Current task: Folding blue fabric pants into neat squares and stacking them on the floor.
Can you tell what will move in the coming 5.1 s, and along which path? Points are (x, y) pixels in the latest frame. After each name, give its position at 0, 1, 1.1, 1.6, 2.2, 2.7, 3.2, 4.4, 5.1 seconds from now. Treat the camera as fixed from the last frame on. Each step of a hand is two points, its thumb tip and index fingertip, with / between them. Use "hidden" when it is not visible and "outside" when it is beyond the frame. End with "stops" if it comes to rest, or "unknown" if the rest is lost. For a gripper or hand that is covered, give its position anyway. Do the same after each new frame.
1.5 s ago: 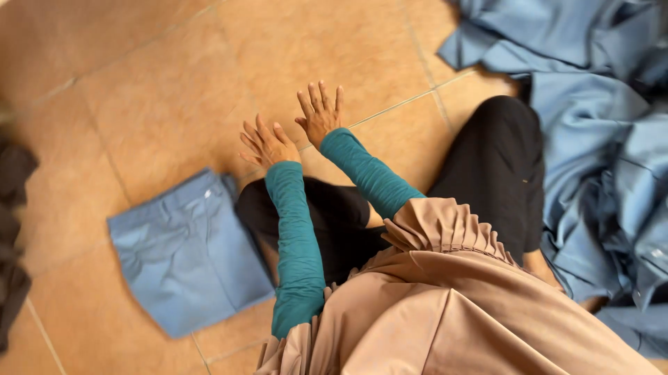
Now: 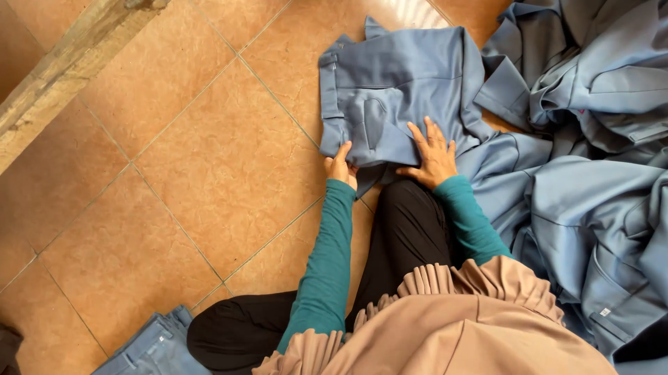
blue fabric pants: (409, 96) (320, 136) (315, 136) (314, 139) (286, 163) (273, 184) (260, 190) (240, 216) (224, 235)
left hand: (349, 144)/(337, 152) (290, 162)/(289, 157) (293, 178)/(300, 172) (265, 203)/(286, 194) (228, 183)/(231, 183) (185, 259)/(199, 237) (160, 265)/(168, 273) (245, 230)/(253, 241) (224, 250)/(237, 255)
right hand: (401, 168)/(410, 125) (359, 50)/(370, 30) (348, 66)/(351, 41) (318, 171)/(304, 163) (323, 143)/(321, 138) (211, 242)/(190, 218) (332, 207)/(320, 180) (348, 167)/(363, 143) (302, 238)/(294, 206)

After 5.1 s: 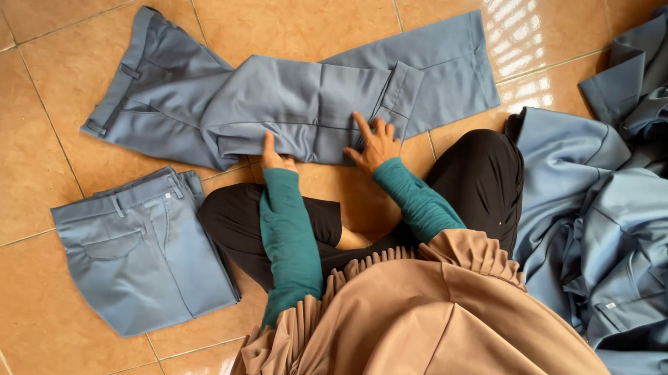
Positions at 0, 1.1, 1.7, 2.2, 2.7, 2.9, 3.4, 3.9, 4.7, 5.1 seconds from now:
blue fabric pants: (292, 104) (308, 107) (307, 93) (323, 72) (333, 64) (318, 65) (285, 77) (272, 101) (253, 107) (263, 111)
left hand: (267, 125)/(269, 137) (301, 141)/(311, 137) (313, 137)/(305, 131) (276, 77)/(268, 71) (272, 68)/(264, 52) (247, 76)/(239, 65) (230, 97)/(217, 97) (220, 106)/(198, 109) (160, 92)/(186, 76) (240, 152)/(251, 150)
right hand: (350, 149)/(359, 113) (485, 99)/(481, 76) (488, 100)/(481, 80) (549, 35)/(553, 28) (532, 57)/(562, 24) (508, 86)/(533, 44) (501, 82)/(491, 64) (507, 88)/(491, 69) outside (491, 103)/(487, 99)

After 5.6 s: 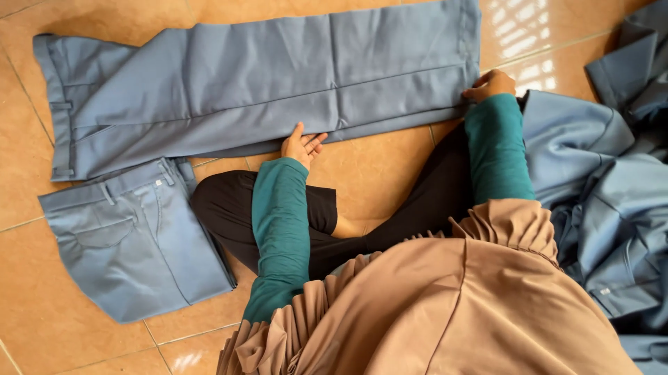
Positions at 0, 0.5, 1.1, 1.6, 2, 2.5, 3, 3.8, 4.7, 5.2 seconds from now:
blue fabric pants: (266, 89) (279, 89) (285, 78) (285, 78) (285, 78) (285, 78) (285, 78) (276, 102) (279, 127) (283, 116)
left hand: (298, 122)/(307, 127) (311, 123)/(318, 130) (348, 89)/(342, 73) (357, 77)/(343, 50) (376, 68)/(366, 41) (376, 66)/(365, 39) (373, 63)/(364, 37) (392, 132)/(375, 108) (377, 146)/(377, 144) (327, 120)/(317, 121)
right hand: (469, 96)/(478, 90) (494, 97)/(492, 82) (394, 68)/(403, 41) (460, 32)/(487, 7) (498, 23)/(522, 5) (563, 39)/(598, 4) (490, 54)/(506, 16) (525, 62)/(531, 54) (409, 110)/(410, 102) (425, 127)/(429, 113)

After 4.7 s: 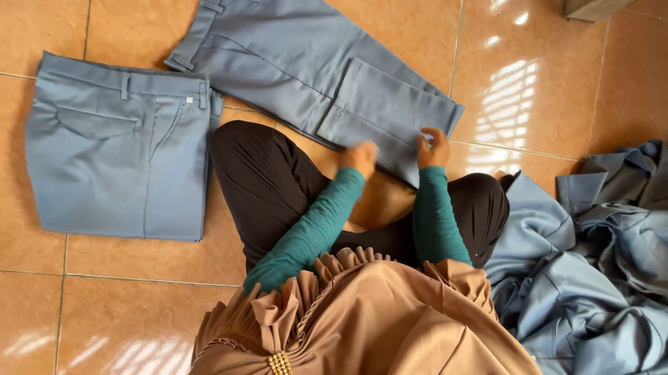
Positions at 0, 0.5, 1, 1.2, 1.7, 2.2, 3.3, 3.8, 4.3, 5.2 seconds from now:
blue fabric pants: (318, 81) (318, 76) (321, 67) (321, 67) (321, 67) (321, 67) (321, 67) (326, 75) (373, 106) (370, 110)
left hand: (372, 153)/(372, 152) (340, 107)/(331, 103) (379, 128)/(381, 101) (380, 126)/(380, 102) (379, 125)/(379, 100) (378, 126)/(378, 102) (375, 121)/(370, 97) (358, 114)/(346, 91) (368, 157)/(377, 169) (303, 126)/(294, 120)
right hand: (418, 137)/(421, 131) (415, 160)/(423, 150) (380, 128)/(388, 111) (422, 125)/(436, 110) (409, 114)/(420, 94) (426, 109)/(437, 97) (432, 131)/(450, 120) (442, 147)/(449, 136) (454, 79)/(466, 63) (377, 155)/(385, 131)

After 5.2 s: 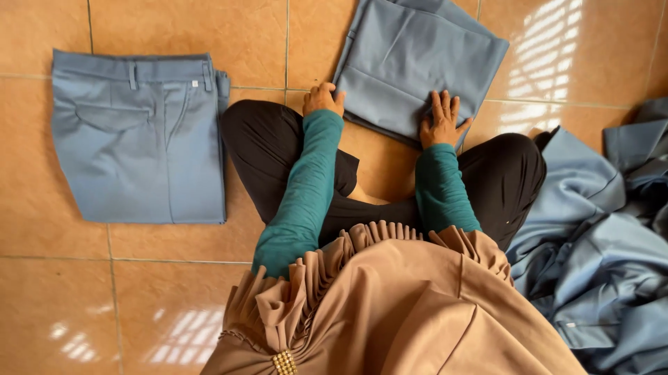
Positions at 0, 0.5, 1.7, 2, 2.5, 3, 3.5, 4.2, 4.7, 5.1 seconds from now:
blue fabric pants: (417, 68) (422, 66) (410, 33) (410, 33) (410, 33) (410, 46) (398, 52) (399, 55) (428, 48) (428, 48)
left hand: (341, 93)/(331, 88) (342, 100)/(336, 73) (398, 58)/(402, 27) (405, 53)/(406, 23) (397, 63)/(399, 35) (361, 80)/(329, 55) (376, 61)/(344, 50) (410, 94)/(405, 71) (420, 97)/(421, 69) (370, 49)/(358, 23)
right hand: (425, 120)/(434, 91) (425, 120)/(439, 87) (481, 1)/outside (435, 18)/outside (466, 67)/(488, 51) (451, 90)/(477, 62) (422, 124)/(424, 87) (422, 110)/(432, 99) (443, 86)/(463, 67) (438, 87)/(458, 68)

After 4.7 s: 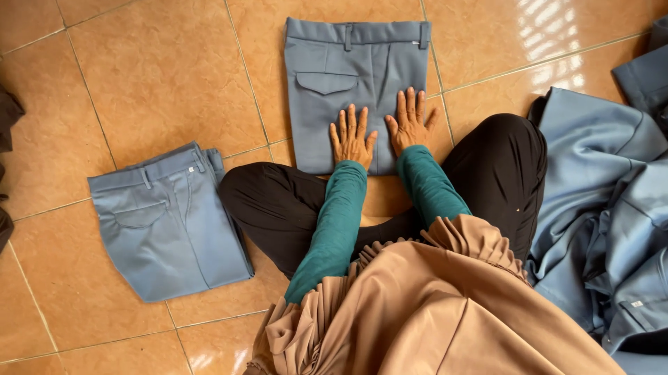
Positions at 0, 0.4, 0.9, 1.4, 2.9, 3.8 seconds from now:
blue fabric pants: (357, 94) (357, 94) (357, 94) (363, 97) (166, 250) (158, 258)
left hand: (374, 132)/(363, 109) (314, 109)/(295, 94) (339, 102)/(324, 81) (322, 111)/(294, 114) (141, 275)/(126, 282) (195, 221)/(171, 221)
right hand: (388, 116)/(400, 92) (384, 119)/(396, 94) (385, 119)/(400, 95) (414, 101)/(435, 80) (203, 247)/(211, 233) (196, 215)/(174, 198)

